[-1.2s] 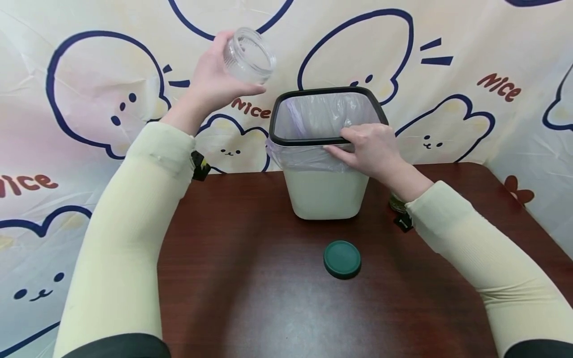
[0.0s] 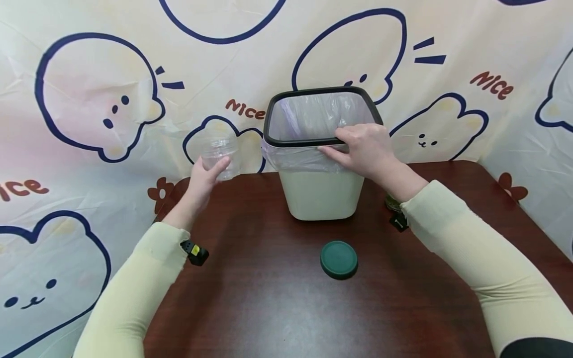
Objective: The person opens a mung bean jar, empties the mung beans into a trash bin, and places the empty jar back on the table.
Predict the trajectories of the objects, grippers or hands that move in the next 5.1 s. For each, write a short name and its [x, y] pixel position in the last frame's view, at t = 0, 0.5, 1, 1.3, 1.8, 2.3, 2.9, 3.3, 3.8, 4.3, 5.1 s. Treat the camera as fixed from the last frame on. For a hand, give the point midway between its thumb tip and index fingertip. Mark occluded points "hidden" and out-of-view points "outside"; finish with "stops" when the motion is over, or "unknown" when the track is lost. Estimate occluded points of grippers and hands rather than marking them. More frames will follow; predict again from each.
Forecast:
empty clear plastic jar: [220, 158] [230, 193] [228, 214] [228, 215] stops
left hand: [219, 154] [224, 188] [224, 210] [223, 212] [221, 217] [220, 217] [222, 214] [237, 210] [252, 215] [266, 219] [292, 222]
right hand: [328, 149] [328, 149] [329, 149] [329, 149] [329, 148] [328, 149] [320, 146] [327, 140] [370, 143] [393, 156] [403, 185]

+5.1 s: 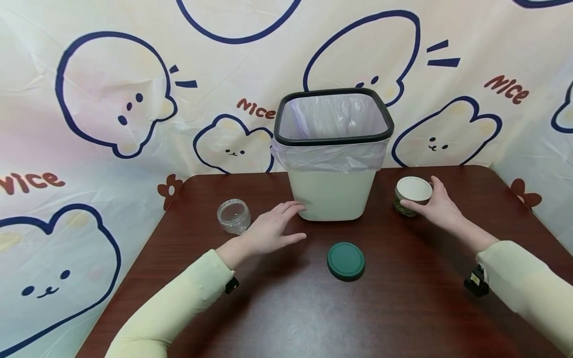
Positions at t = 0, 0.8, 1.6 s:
left hand: [300, 222] [313, 227] [333, 228]

